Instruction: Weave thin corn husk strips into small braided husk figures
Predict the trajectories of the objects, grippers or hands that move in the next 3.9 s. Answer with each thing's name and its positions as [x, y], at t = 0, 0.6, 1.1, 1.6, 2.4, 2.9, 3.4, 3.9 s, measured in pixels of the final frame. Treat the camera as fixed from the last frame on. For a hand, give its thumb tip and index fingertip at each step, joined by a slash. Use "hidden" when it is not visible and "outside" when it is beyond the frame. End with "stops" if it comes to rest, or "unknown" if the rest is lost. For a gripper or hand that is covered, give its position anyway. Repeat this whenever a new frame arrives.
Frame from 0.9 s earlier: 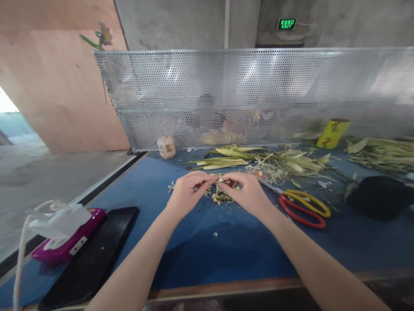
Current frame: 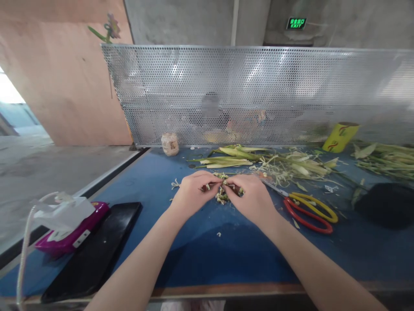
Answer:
green braided corn husk figure: [226, 190] [228, 198] [229, 198] [233, 198] [233, 196] [237, 199] [239, 198] [239, 204]
left hand: [219, 184]/[223, 183] [221, 185]/[225, 186] [220, 189]/[225, 191] [223, 187]/[228, 187] [224, 187]/[229, 184] [227, 190]/[231, 190] [227, 189]/[231, 188] [227, 192]/[230, 192]
right hand: [226, 186]/[225, 188] [229, 186]/[226, 186] [229, 184]/[227, 186] [232, 189]/[229, 185] [238, 186]/[237, 189] [238, 182]/[234, 185] [236, 179]/[233, 182] [239, 183]/[235, 186]

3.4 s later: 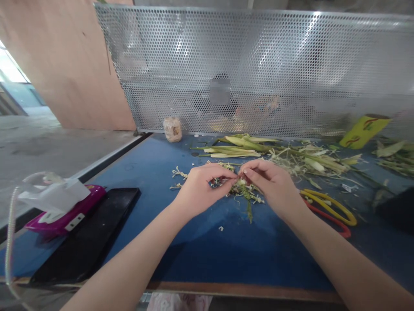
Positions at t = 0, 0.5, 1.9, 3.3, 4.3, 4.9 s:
green braided corn husk figure: [246, 193] [247, 200] [246, 204] [247, 205] [248, 206] [252, 205]
left hand: [233, 181]/[238, 181] [233, 185]/[237, 185] [236, 186]/[239, 188] [238, 187]/[239, 189] [238, 187]/[239, 191] [239, 188]/[244, 189]
right hand: [245, 170]/[241, 174] [249, 175]/[244, 179] [245, 182]/[244, 180] [243, 181]/[246, 182] [243, 181]/[247, 182] [244, 176]/[248, 181]

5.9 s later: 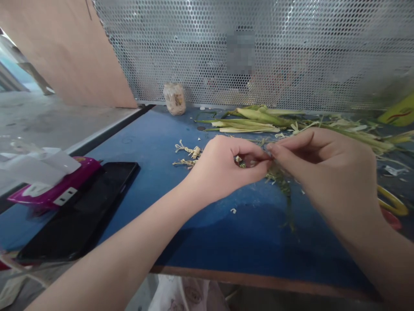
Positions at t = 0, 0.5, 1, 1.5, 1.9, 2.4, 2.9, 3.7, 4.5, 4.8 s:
green braided corn husk figure: [282, 181] [285, 183] [290, 186] [291, 187] [292, 186] [293, 184] [293, 183] [303, 190] [305, 195] [308, 198]
left hand: [268, 166]/[271, 167] [264, 161]/[272, 160] [267, 162]/[277, 160] [271, 160]/[276, 161] [272, 161]/[274, 162] [274, 157]/[278, 160] [273, 156]/[276, 159] [279, 160]/[286, 165] [278, 161]/[283, 165] [278, 161]/[283, 167]
right hand: [272, 149]/[275, 151] [276, 147]/[279, 149] [278, 147]/[282, 147] [282, 148]/[282, 137] [273, 157]/[271, 154] [286, 152]/[285, 158] [285, 150]/[288, 155] [282, 151]/[277, 150] [293, 145]/[290, 155] [287, 145]/[285, 157]

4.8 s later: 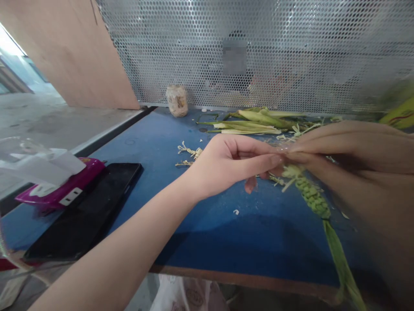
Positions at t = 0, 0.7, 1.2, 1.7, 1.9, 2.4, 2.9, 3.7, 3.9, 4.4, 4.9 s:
green braided corn husk figure: [313, 198] [312, 203] [300, 204] [297, 198] [299, 196] [300, 186] [305, 192] [307, 196] [305, 194] [304, 193] [307, 195]
left hand: [283, 162]/[287, 168] [284, 165]/[288, 168] [286, 169]/[291, 169] [288, 167]/[290, 168] [283, 164]/[284, 170] [279, 154]/[280, 155] [284, 162]/[293, 159] [284, 162]/[293, 165] [282, 162]/[289, 164] [283, 159]/[293, 156] [287, 164]/[293, 164]
right hand: [291, 147]/[289, 158] [295, 148]/[291, 157] [293, 156]/[302, 168] [293, 157]/[302, 171] [290, 161]/[300, 169] [298, 154]/[310, 165] [297, 152]/[307, 162] [293, 153]/[303, 163] [296, 153]/[304, 164] [296, 150]/[307, 160] [294, 153]/[301, 160]

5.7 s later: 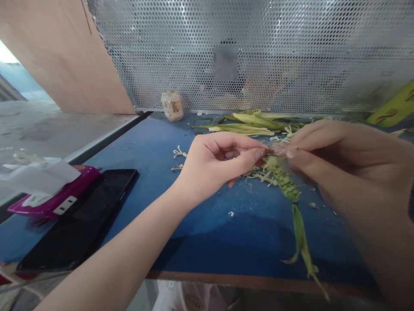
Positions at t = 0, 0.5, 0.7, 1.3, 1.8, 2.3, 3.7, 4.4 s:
green braided corn husk figure: [287, 185] [274, 181] [260, 183] [248, 182] [248, 177] [254, 176] [261, 177] [265, 177]
left hand: [265, 152]/[268, 154] [262, 147]/[262, 147] [260, 147]/[261, 150] [250, 149]/[253, 152] [242, 144]/[245, 148] [244, 146]/[242, 150] [245, 164]/[250, 162] [241, 153]/[244, 155]

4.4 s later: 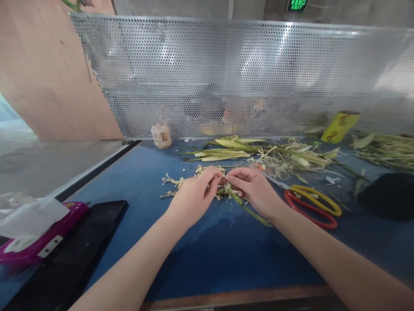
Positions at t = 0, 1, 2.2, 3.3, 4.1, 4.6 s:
green braided corn husk figure: [237, 198] [227, 204] [223, 203] [224, 197] [224, 197] [222, 193]
left hand: [217, 180]/[221, 181] [217, 182]/[221, 179] [221, 185]/[230, 163] [227, 183]/[203, 164] [224, 182]/[201, 159] [224, 187]/[203, 153]
right hand: [227, 177]/[228, 181] [232, 178]/[234, 175] [230, 185]/[231, 184] stops

